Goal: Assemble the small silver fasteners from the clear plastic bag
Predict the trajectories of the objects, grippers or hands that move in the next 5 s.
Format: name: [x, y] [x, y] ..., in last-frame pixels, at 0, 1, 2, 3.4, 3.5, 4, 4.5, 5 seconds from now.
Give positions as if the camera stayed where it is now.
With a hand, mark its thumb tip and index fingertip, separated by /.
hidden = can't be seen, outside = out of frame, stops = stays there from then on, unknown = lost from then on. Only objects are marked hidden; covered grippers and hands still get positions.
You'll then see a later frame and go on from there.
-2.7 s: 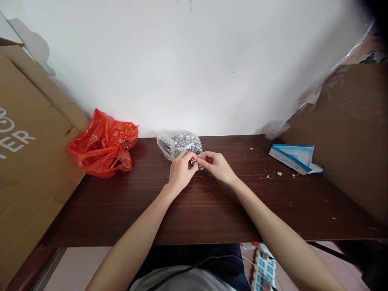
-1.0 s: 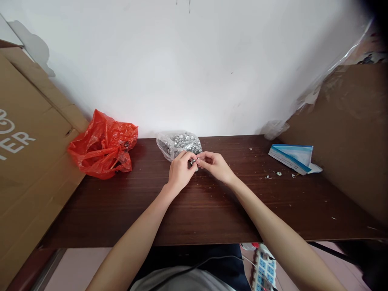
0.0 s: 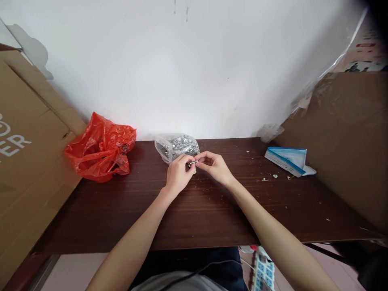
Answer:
small silver fastener: [192, 163] [192, 163] [196, 156] [188, 167] [189, 168] [192, 168] [191, 171] [193, 168]
left hand: [193, 164]/[195, 162] [195, 163]/[197, 161] [196, 160]/[196, 153] [194, 168]/[196, 172] [195, 169]/[197, 174] [197, 171]/[196, 178] [199, 170]/[195, 180] [200, 169]/[196, 181]
right hand: [195, 163]/[195, 159] [198, 158]/[200, 164] [199, 160]/[199, 156] [192, 167]/[186, 165] [192, 166]/[186, 164] [189, 171]/[191, 168] stops

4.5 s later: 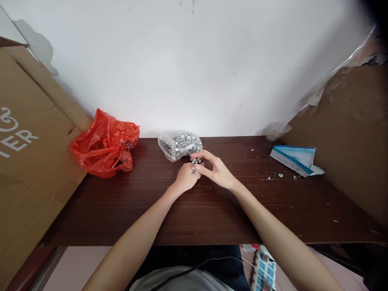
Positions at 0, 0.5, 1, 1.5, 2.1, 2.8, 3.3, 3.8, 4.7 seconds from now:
small silver fastener: [195, 168] [197, 166] [195, 167] [207, 195] [212, 201] [202, 155] [198, 157] [199, 155] [196, 157]
left hand: [202, 168]/[198, 178] [203, 167]/[199, 178] [204, 166]/[199, 177] [201, 161]/[201, 170] [212, 211]/[214, 199] [203, 163]/[204, 152] [200, 163]/[202, 152] [200, 160]/[200, 155] [198, 160]/[197, 157]
right hand: [194, 168]/[193, 164] [194, 170]/[196, 166] [194, 171]/[192, 165] [191, 168]/[185, 164] [206, 150]/[201, 155] [206, 150]/[202, 154] [200, 157]/[200, 155] [200, 157]/[198, 154] [199, 159]/[197, 155]

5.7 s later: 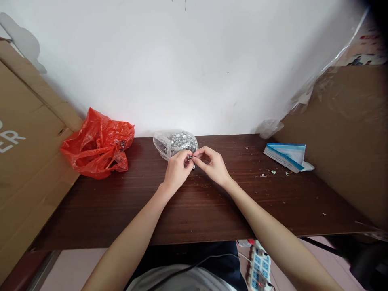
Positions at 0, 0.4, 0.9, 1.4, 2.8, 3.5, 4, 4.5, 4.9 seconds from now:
small silver fastener: [190, 157] [191, 155] [193, 155] [195, 157] [192, 156] [200, 160] [199, 162] [195, 160] [196, 158]
left hand: [192, 160]/[194, 157] [192, 160]/[194, 151] [195, 160]/[196, 154] [199, 162]/[194, 164] [193, 158]/[192, 162] [200, 166]/[199, 168] [198, 165]/[199, 167] [199, 164]/[199, 156] [201, 163]/[200, 163]
right hand: [194, 158]/[194, 157] [194, 157]/[196, 155] [195, 156]/[197, 153] [198, 154]/[197, 152] [197, 158]/[194, 158] [204, 153]/[199, 152] [201, 161]/[197, 159] [198, 159]/[197, 156] [199, 158]/[198, 154]

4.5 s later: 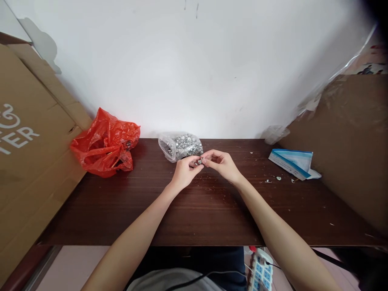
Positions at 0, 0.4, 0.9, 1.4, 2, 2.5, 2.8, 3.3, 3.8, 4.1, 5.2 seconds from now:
small silver fastener: [199, 162] [201, 161] [201, 166] [193, 173] [194, 170] [195, 168] stops
left hand: [203, 166]/[203, 159] [206, 166]/[204, 165] [209, 172]/[206, 178] [204, 174]/[205, 177] [203, 174]/[204, 175] [207, 172]/[205, 179] [208, 170]/[204, 178] [208, 167]/[204, 177] [209, 167]/[206, 177] [209, 166]/[206, 177] [209, 164]/[207, 176]
right hand: [203, 161]/[202, 158] [204, 160]/[203, 157] [202, 164]/[201, 164] [195, 170]/[193, 170] [195, 169]/[191, 168] [192, 171]/[195, 168] [191, 171]/[196, 169] [193, 170]/[190, 162] [195, 172]/[193, 167] stops

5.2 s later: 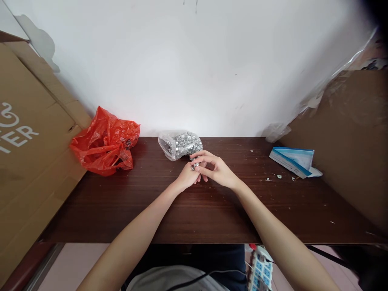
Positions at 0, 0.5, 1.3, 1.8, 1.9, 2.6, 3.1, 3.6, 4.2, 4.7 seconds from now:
left hand: [209, 162]/[207, 174] [204, 171]/[204, 177] [205, 169]/[202, 176] [204, 170]/[203, 175] [205, 171]/[204, 174] [205, 168]/[203, 171] [203, 167]/[199, 172] [198, 168]/[200, 171] stops

